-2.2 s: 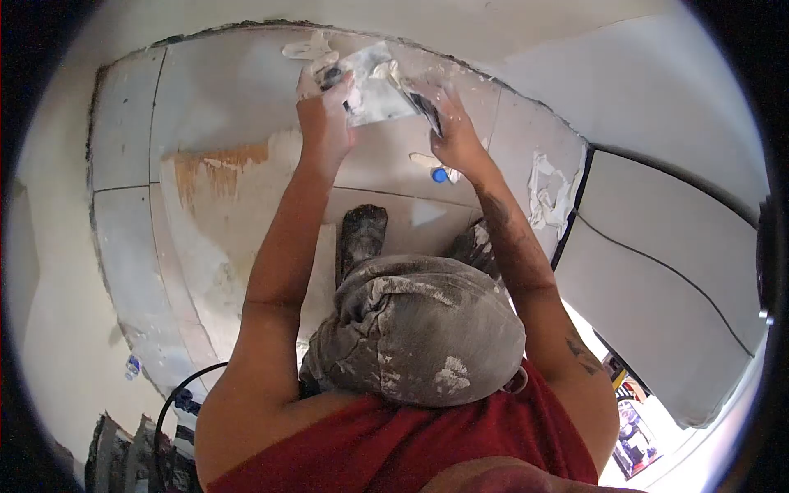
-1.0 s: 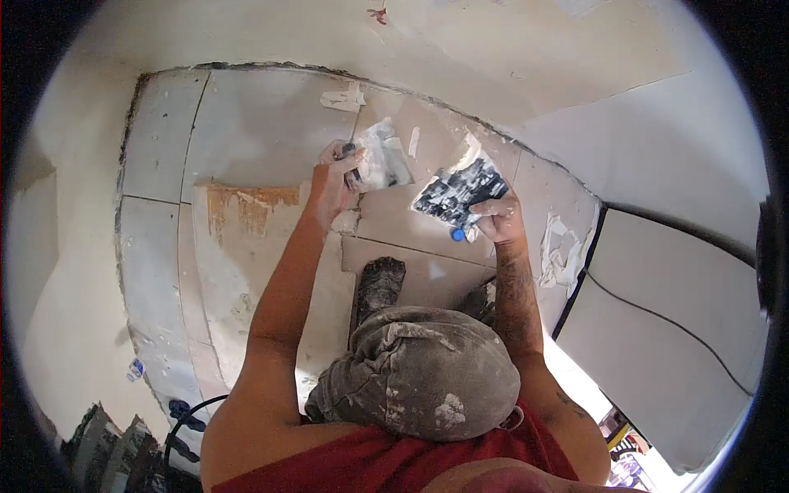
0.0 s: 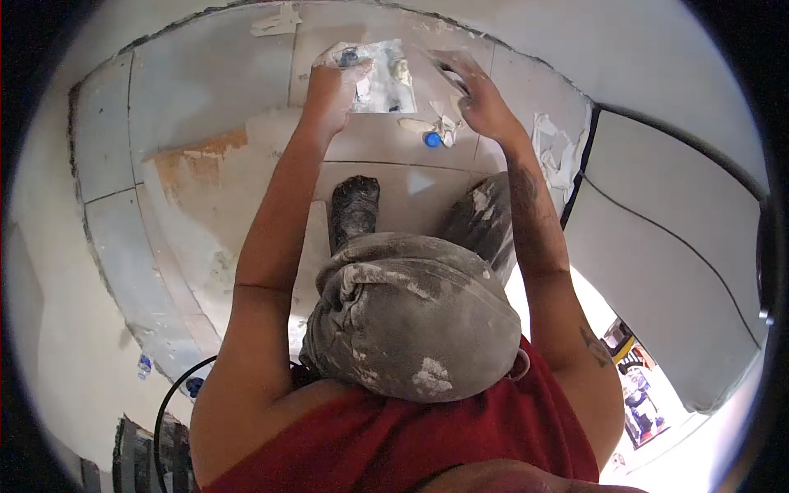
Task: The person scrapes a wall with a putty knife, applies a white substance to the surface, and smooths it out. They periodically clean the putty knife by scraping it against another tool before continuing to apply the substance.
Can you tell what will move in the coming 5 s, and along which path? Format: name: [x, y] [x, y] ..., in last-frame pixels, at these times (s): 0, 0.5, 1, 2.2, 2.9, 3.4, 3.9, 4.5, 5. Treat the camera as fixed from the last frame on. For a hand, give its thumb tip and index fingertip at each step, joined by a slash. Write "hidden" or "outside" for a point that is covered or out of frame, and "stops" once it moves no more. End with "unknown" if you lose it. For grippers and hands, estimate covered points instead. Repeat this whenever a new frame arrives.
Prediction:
silver metal putty scraper: [383, 78] [369, 58] [362, 55] [332, 165] [392, 177] stops
black plaster-stained putty scraper: [446, 74] [440, 117] [447, 85] outside outside outside outside outside outside
left hand: [371, 63]/[371, 55] [361, 46]/[358, 41] [344, 44]/[338, 37] [312, 155]/[314, 155] [376, 158]/[383, 153] [377, 160]/[383, 153] [373, 157]/[382, 154] [375, 164]/[384, 158] [378, 161]/[387, 160]
right hand: [467, 97]/[436, 57] [450, 136]/[420, 101] [465, 108]/[439, 70] outside [311, 30]/[279, 28] outside outside [243, 21]/[223, 14] outside

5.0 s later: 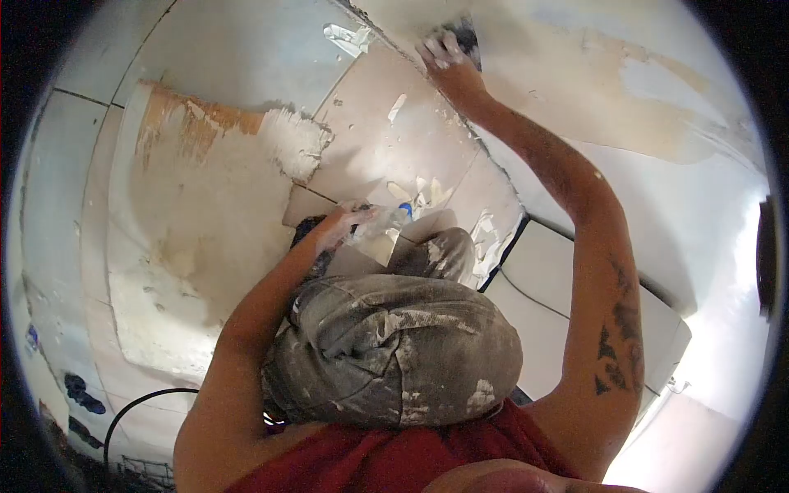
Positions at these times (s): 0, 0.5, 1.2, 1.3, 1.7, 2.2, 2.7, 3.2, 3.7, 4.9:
silver metal putty scraper: [375, 233] [376, 235] [375, 231] [369, 211] [396, 121] [377, 112] [300, 107] [359, 221] stops
black plaster-stained putty scraper: [461, 44] [404, 24] [474, 87] [483, 120] [438, 137] [429, 100] [408, 93] [403, 10] [453, 85] [377, 38]
left hand: [376, 213]/[376, 215] [375, 215]/[376, 215] [373, 212]/[373, 211] [361, 204]/[362, 202] [379, 106]/[381, 102] [359, 93]/[359, 96] [296, 112]/[295, 106] [358, 215]/[352, 201] [360, 225]/[360, 212] [357, 227]/[356, 210]
right hand: [439, 68]/[426, 47] [373, 51]/[362, 34] [458, 111]/[450, 91] [457, 141]/[446, 120] [439, 166]/[442, 122] [448, 129]/[415, 84] [404, 114]/[372, 94] [387, 26]/[371, 6] [441, 117]/[426, 95] [359, 71]/[343, 48]

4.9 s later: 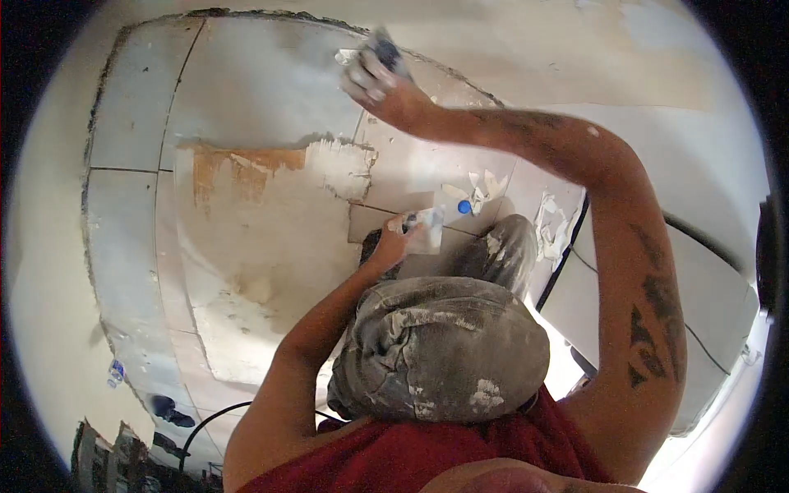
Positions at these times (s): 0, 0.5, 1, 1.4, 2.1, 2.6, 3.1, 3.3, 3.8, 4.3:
silver metal putty scraper: [423, 230] [425, 230] [421, 196] [429, 137] [243, 312] [308, 291] [322, 265] [408, 209] [470, 165] [439, 162]
black plaster-stained putty scraper: [381, 55] [439, 44] [475, 145] [460, 139] [423, 154] [445, 177] [463, 174] [475, 179] [512, 199] [478, 215]
left hand: [418, 233]/[415, 217] [420, 226]/[410, 214] [409, 190]/[406, 182] [409, 120]/[409, 116] [242, 303]/[233, 295] [323, 300]/[309, 275] [308, 266]/[306, 249] [383, 201]/[384, 191] [461, 158]/[454, 151] [425, 139]/[414, 137]
right hand: [377, 91]/[353, 75] [439, 67]/[417, 51] [485, 159]/[459, 138] [482, 171]/[468, 130] [450, 161]/[419, 138] [460, 195]/[447, 164] [476, 201]/[465, 168] [491, 200]/[485, 167] [526, 223]/[516, 188] [490, 233]/[469, 215]

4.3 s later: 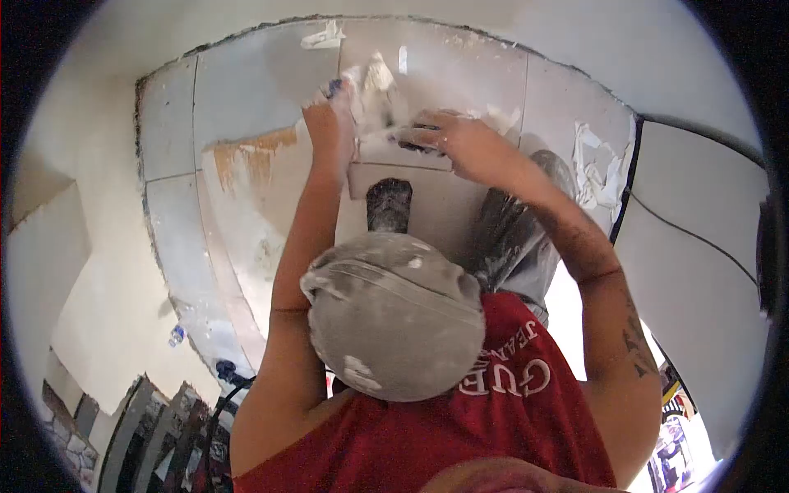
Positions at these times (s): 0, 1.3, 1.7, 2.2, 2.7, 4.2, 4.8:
silver metal putty scraper: [375, 99] [354, 55] [242, 93] [193, 124] stops
black plaster-stained putty scraper: [423, 137] [408, 101] [362, 25] outside outside outside outside
left hand: [343, 82]/[343, 84] [329, 50]/[329, 51] [226, 93]/[220, 88] [176, 124]/[178, 124] [177, 126]/[177, 128] [181, 120]/[176, 122] [181, 127]/[176, 127]
right hand: [449, 155]/[407, 139] [435, 126]/[389, 98] [356, 41]/[377, 8] outside [280, 2]/outside outside [396, 5]/outside

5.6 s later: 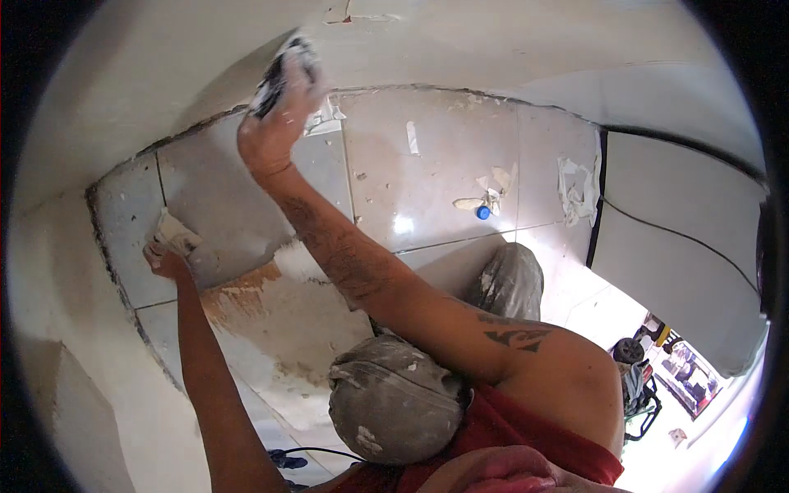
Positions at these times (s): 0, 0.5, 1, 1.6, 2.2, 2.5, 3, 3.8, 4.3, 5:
silver metal putty scraper: [175, 234] [175, 233] [174, 235] [174, 233] [175, 233] [176, 233] [176, 232] [240, 220] [278, 223] [383, 232]
black plaster-stained putty scraper: [279, 76] [444, 79] [272, 72] [359, 48] [458, 102] [411, 59] [238, 162] [545, 214] [482, 237] [450, 224]
left hand: [157, 242]/[152, 244] [160, 237]/[151, 241] [155, 242]/[153, 241] [161, 239]/[148, 240] [165, 237]/[151, 240] [162, 238]/[151, 240] [160, 239]/[151, 239] [206, 235]/[227, 221] [254, 236]/[259, 212] [350, 230]/[350, 224]
right hand: [271, 107]/[297, 55] [406, 95]/[457, 80] [262, 98]/[298, 52] [321, 76]/[380, 36] [427, 110]/[477, 92] [367, 79]/[425, 55] [268, 188]/[241, 144] [535, 239]/[547, 217] [489, 254]/[493, 214] [473, 234]/[443, 219]

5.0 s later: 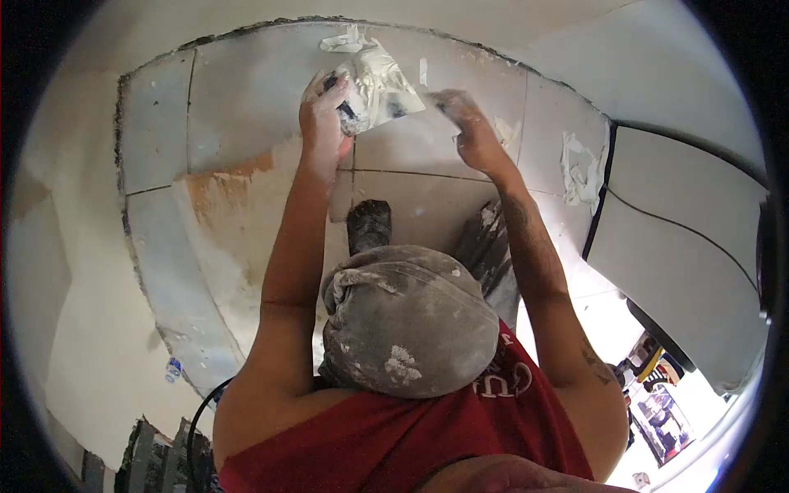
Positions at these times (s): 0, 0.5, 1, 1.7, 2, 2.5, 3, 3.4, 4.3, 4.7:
silver metal putty scraper: [376, 89] [349, 88] [156, 179] [151, 199] stops
black plaster-stained putty scraper: [441, 108] [398, 140] [413, 25] outside outside outside outside outside outside outside
left hand: [348, 79]/[349, 76] [320, 75]/[321, 74] [145, 185]/[139, 183] [151, 204]/[133, 207] [157, 202]/[133, 208] [144, 207]/[132, 203] [135, 201]/[133, 210] [135, 205]/[132, 212] [144, 208]/[133, 206] [147, 213]/[133, 208]
right hand: [463, 129]/[434, 96] [429, 159]/[385, 134] [426, 42]/[434, 10] outside outside outside outside outside outside/[459, 1] outside

